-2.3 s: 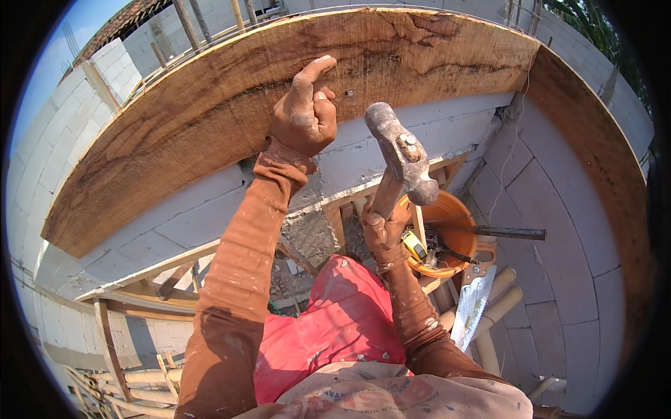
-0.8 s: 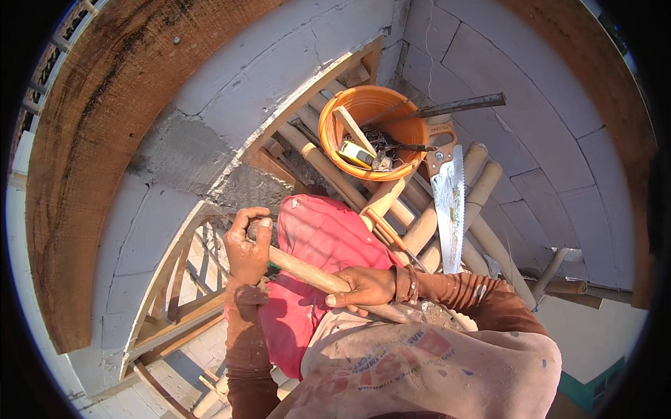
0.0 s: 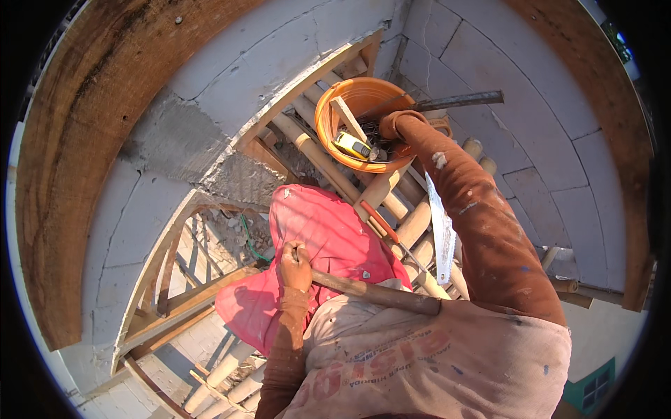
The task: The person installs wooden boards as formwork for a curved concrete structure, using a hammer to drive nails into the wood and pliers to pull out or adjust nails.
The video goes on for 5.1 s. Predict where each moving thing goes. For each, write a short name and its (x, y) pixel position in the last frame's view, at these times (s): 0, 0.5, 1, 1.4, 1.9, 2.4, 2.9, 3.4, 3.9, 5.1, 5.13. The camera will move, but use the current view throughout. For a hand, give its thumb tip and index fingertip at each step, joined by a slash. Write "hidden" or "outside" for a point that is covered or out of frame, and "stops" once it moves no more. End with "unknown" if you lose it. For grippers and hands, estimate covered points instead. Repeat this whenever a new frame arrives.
ball-peen hammer with wooden handle: (375, 294) (375, 294) (374, 289) (371, 285) (369, 292) (317, 281) (269, 194) (219, 223) (203, 227) (167, 217) (167, 217)
long steel nail: hidden hidden hidden hidden (310, 191) (218, 231) (55, 251) (60, 254) (63, 255) (63, 243) (63, 243)
left hand: (300, 246)/(300, 246) (300, 246)/(301, 247) (302, 247)/(302, 246) (300, 247)/(301, 247) (301, 214)/(304, 205) (230, 225)/(237, 211) (68, 223)/(62, 218) (67, 218)/(62, 216) (71, 219)/(64, 215) (81, 226)/(59, 222) (80, 233)/(57, 227)
right hand: (390, 137)/(390, 138) (393, 138)/(386, 132) (384, 147)/(382, 143) (383, 146)/(382, 143) (334, 197)/(338, 206) (339, 300)/(325, 284) (295, 285)/(288, 260) (247, 294)/(238, 258) (228, 289)/(218, 252) (199, 269)/(198, 237) (200, 270)/(198, 239)

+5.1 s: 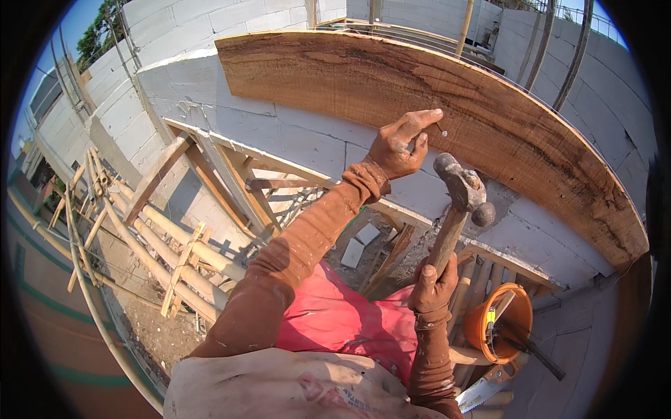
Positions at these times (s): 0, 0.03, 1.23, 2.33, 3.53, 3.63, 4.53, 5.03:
ball-peen hammer with wooden handle: (452, 225) (452, 225) (400, 258) (405, 222) (400, 208) (399, 207) (430, 222) (428, 222)
left hand: (424, 133)/(438, 113) (417, 131)/(434, 111) (376, 31)/(363, 27) (376, 22)/(365, 11) (212, 36)/(219, 45) (212, 37)/(218, 47) (209, 37)/(211, 49) (210, 37)/(212, 49)
right hand: (427, 265)/(431, 250) (426, 265)/(430, 251) (421, 240)/(413, 247) (420, 211)/(409, 218) (413, 215)/(399, 219) (411, 213)/(398, 220) (387, 249)/(401, 242) (405, 240)/(420, 231)

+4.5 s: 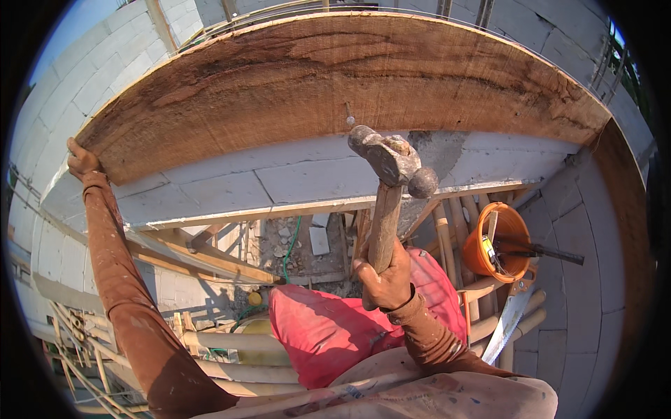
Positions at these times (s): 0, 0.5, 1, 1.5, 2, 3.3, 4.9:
ball-peen hammer with wooden handle: (387, 209) (381, 213) (396, 214) (395, 199) (412, 203) (383, 201) (384, 186)
right hand: (358, 262)/(367, 247) (371, 243)/(381, 225) (383, 238)/(392, 226) (390, 231)/(397, 222) (409, 249)/(419, 239) (396, 230)/(400, 222) (392, 209)/(395, 201)

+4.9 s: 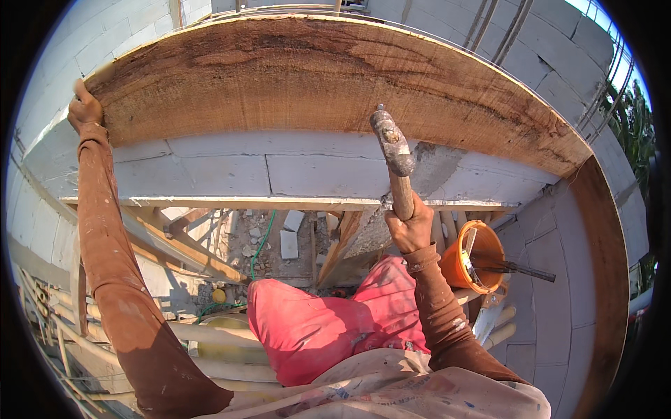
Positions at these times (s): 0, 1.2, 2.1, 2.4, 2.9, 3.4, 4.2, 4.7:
ball-peen hammer with wooden handle: (399, 183) (502, 273) (511, 294) (512, 293) (531, 304) hidden hidden hidden
left hand: (80, 78)/(84, 89) (80, 85)/(75, 100) (383, 53)/(383, 39) (395, 17)/(384, 17) (432, 121)/(421, 112) (316, 336)/(314, 332) (307, 340)/(304, 336) (246, 412)/(231, 416)
right hand: (392, 209)/(396, 202) (499, 292)/(509, 289) (484, 278)/(487, 271) (475, 271)/(480, 265) (487, 211)/(492, 198) (293, 28)/outside (293, 18)/(322, 10) (284, 20)/(307, 2)

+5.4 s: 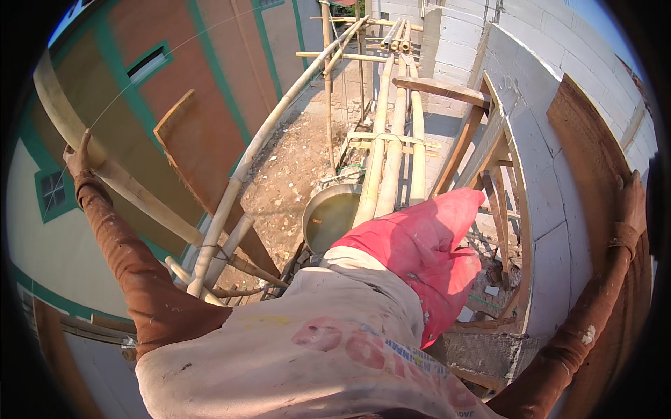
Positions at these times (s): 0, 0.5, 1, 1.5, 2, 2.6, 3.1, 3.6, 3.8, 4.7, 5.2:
left hand: (82, 132)/(69, 145) (104, 143)/(91, 154) (113, 138)/(94, 156) (400, 78)/(404, 72) (429, 144)/(430, 137) (425, 147)/(425, 139) (422, 146)/(422, 139) (419, 146)/(422, 140) (430, 135)/(428, 138) (428, 140)/(427, 142) (424, 149)/(428, 142)
right hand: (627, 178)/(639, 171) (631, 190)/(644, 187) (630, 197)/(643, 195) (605, 130)/(615, 130) (615, 143)/(626, 146) (605, 135)/(616, 136) (603, 133)/(614, 133) (607, 134)/(617, 129) (607, 138)/(618, 131) stops

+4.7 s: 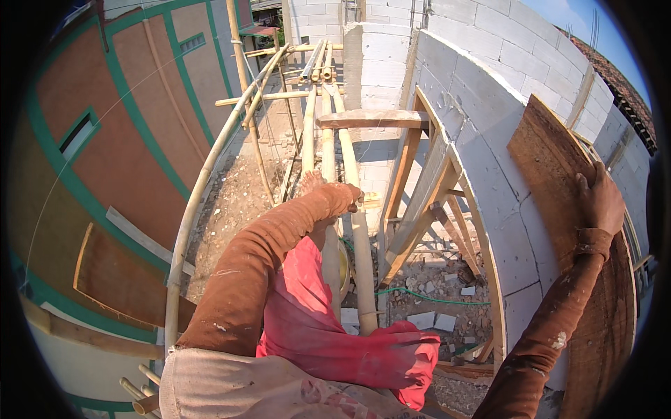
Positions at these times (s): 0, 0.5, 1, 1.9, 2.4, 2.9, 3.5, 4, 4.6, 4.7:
left hand: (362, 200)/(361, 201) (358, 213)/(362, 201) (351, 203)/(354, 192) (349, 205)/(351, 197) (352, 207)/(354, 198) (354, 207)/(353, 200) (330, 194)/(330, 193) (351, 205)/(351, 200) (351, 207)/(356, 198) (351, 206)/(356, 197)
right hand: (586, 179)/(600, 167) (588, 180)/(601, 168) (584, 179)/(597, 169) (583, 179)/(596, 164) (587, 179)/(598, 167) (587, 181)/(599, 167) (575, 171)/(587, 160) (587, 186)/(598, 169) (596, 162)/(599, 162) (595, 162)/(596, 165)

